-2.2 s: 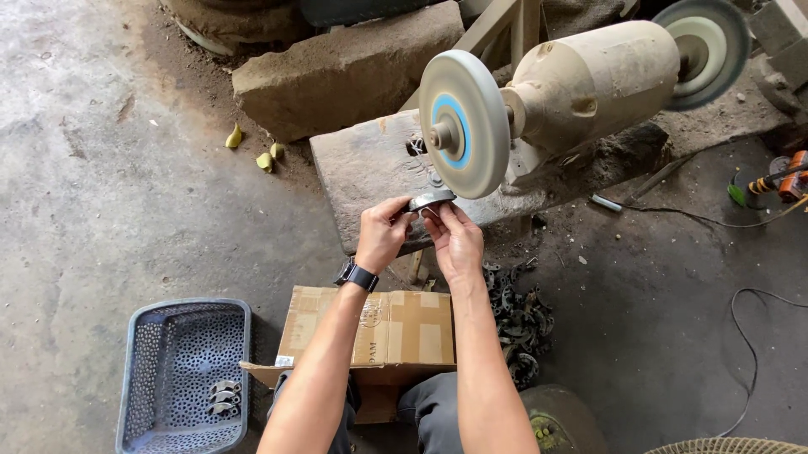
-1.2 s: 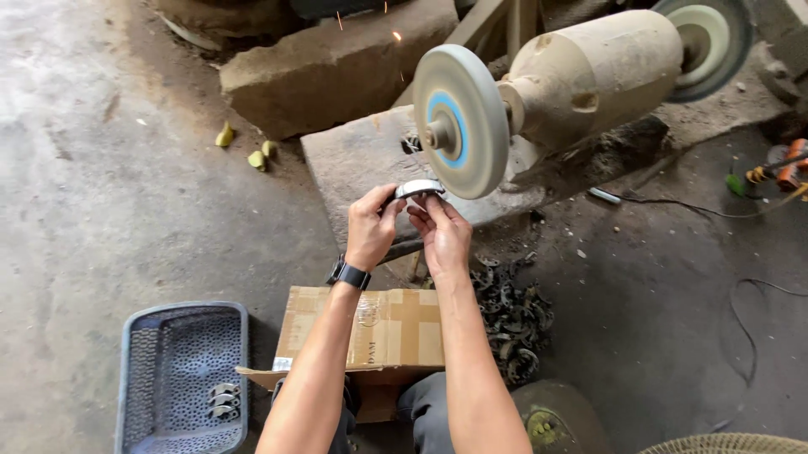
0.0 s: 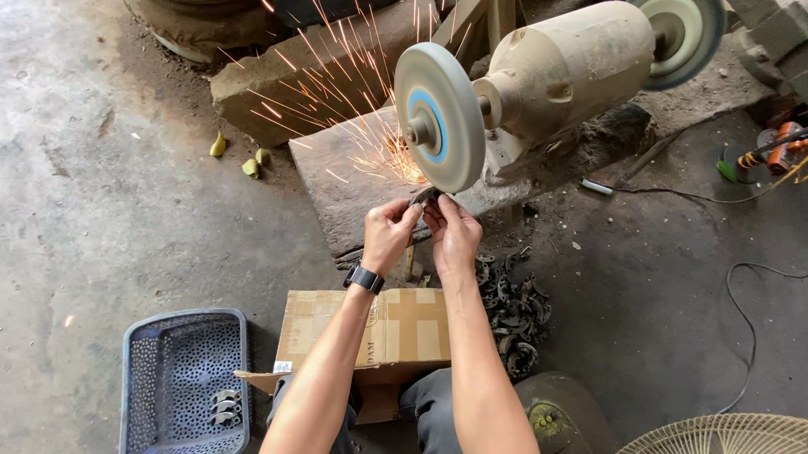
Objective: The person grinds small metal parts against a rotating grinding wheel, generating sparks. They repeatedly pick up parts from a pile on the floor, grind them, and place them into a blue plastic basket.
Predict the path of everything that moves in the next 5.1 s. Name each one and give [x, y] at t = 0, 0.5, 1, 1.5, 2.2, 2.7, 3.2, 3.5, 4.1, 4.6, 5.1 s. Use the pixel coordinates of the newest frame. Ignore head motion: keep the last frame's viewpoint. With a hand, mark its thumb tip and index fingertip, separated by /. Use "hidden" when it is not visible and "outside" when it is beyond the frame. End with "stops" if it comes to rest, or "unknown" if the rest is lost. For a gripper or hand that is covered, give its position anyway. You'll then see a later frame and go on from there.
small curved metal part: [425, 195] [419, 195] [433, 197] [431, 194] [410, 203] [420, 258] [424, 267] [424, 265] [422, 261] [431, 200] [416, 191]
left hand: [419, 207]/[415, 219] [414, 217]/[418, 218] [412, 206]/[414, 188] [415, 203]/[419, 181] [391, 221]/[388, 204] [411, 293]/[416, 266] [410, 300]/[418, 275] [411, 299]/[420, 274] [411, 295]/[417, 269] [412, 213]/[410, 202] [403, 207]/[399, 195]
right hand: [446, 199]/[440, 196] [436, 195]/[429, 195] [450, 203]/[442, 199] [451, 201]/[444, 196] [427, 208]/[422, 199] [435, 242]/[422, 241] [437, 255]/[426, 249] [438, 252]/[427, 248] [438, 249]/[425, 249] [448, 209]/[441, 204] [434, 198]/[427, 193]

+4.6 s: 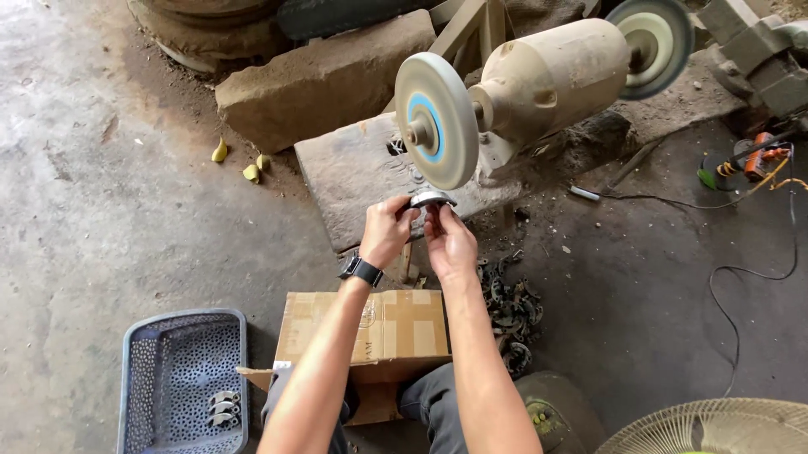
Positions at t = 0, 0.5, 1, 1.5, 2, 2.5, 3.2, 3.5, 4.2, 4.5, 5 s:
small curved metal part: [432, 198] [417, 189] [420, 186] [429, 187] [376, 213] [307, 297] [269, 314] [302, 304] [186, 334] [225, 313] [239, 302]
left hand: [414, 210]/[412, 200] [405, 204]/[401, 193] [408, 196]/[405, 185] [420, 191]/[416, 181] [367, 244]/[370, 235] [315, 336]/[312, 304] [278, 349]/[278, 319] [302, 342]/[306, 311] [202, 340]/[204, 340] [238, 312]/[235, 315] [241, 304]/[238, 304]
right hand: [448, 208]/[441, 203] [434, 196]/[427, 192] [436, 198]/[429, 193] [445, 199]/[438, 194] [397, 207]/[388, 204] [308, 288]/[293, 285] [270, 300]/[262, 306] [310, 290]/[297, 295] [204, 347]/[207, 339] [219, 323]/[223, 315] [225, 311]/[230, 303]

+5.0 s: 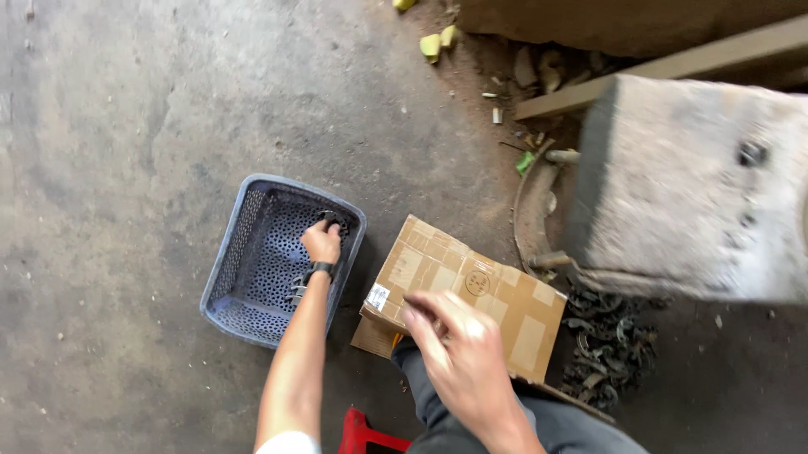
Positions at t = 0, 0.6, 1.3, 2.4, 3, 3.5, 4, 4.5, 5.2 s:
small curved metal part: [332, 219] [305, 246] stops
small curved metal part: hidden hidden hidden [778, 322] [725, 253] [729, 252] [727, 255] [724, 249] [739, 261]
left hand: [337, 225]/[332, 223] outside/[734, 431] outside/[800, 421] [764, 356]/[747, 340] [727, 268]/[723, 247] [751, 266]/[747, 248] [736, 270]/[737, 250] [733, 265]/[731, 245] [751, 275]/[749, 255]
right hand: [409, 315]/[411, 300] [722, 383]/[703, 366] [595, 328]/[599, 320] [786, 323]/[771, 307] [719, 264]/[708, 251] [745, 265]/[732, 246] [757, 271]/[746, 251] [751, 268]/[743, 248] [781, 276]/[773, 253]

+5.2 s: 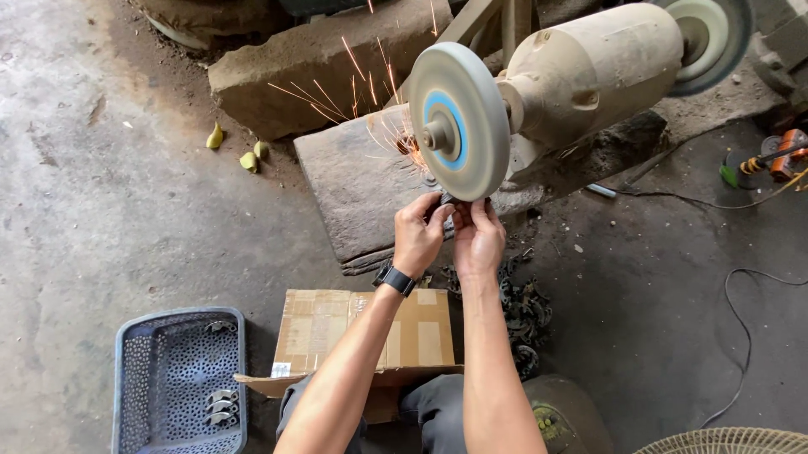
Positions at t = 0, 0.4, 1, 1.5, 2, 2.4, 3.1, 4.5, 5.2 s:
small curved metal part: [448, 201] [449, 201] [439, 200] [436, 196] [441, 202] [443, 203] [438, 198] [429, 199] [429, 194]
left hand: [447, 206]/[442, 195] [446, 208]/[440, 196] [431, 213]/[429, 201] [423, 211]/[418, 200] [436, 214]/[430, 206] [436, 212]/[431, 198] [431, 211]/[428, 199] [419, 219]/[421, 215] [416, 213]/[415, 202]
right hand: [481, 199]/[474, 188] [474, 200]/[469, 190] [462, 199]/[456, 189] [457, 197]/[451, 187] [464, 198]/[457, 190] [465, 197]/[459, 190] [463, 196]/[458, 189] [445, 199]/[441, 194] [449, 197]/[444, 191]

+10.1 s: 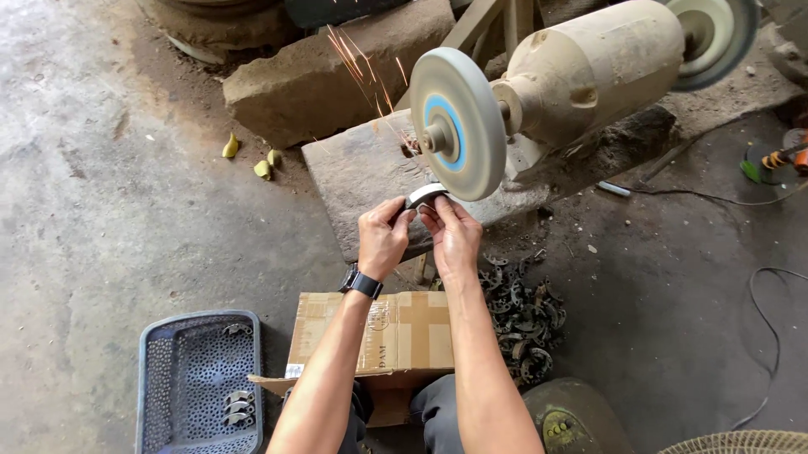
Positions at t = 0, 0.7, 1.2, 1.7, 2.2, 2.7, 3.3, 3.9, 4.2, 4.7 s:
small curved metal part: [424, 194] [431, 194] [431, 196] [437, 200] [447, 203] [452, 201] [445, 197] [450, 200] [455, 202] [442, 197]
left hand: [408, 212]/[407, 198] [418, 209]/[416, 195] [415, 209]/[412, 196] [432, 208]/[428, 199] [444, 210]/[443, 200] [453, 210]/[454, 202] [430, 212]/[427, 199] [444, 211]/[446, 205] [456, 208]/[460, 208] [425, 214]/[420, 199]
right hand: [442, 200]/[437, 195] [454, 202]/[451, 195] [449, 203]/[444, 196] [461, 200]/[457, 191] [474, 197]/[469, 190] [479, 197]/[475, 189] [465, 200]/[457, 192] [472, 195]/[467, 187] [489, 191]/[481, 186] [457, 202]/[451, 196]

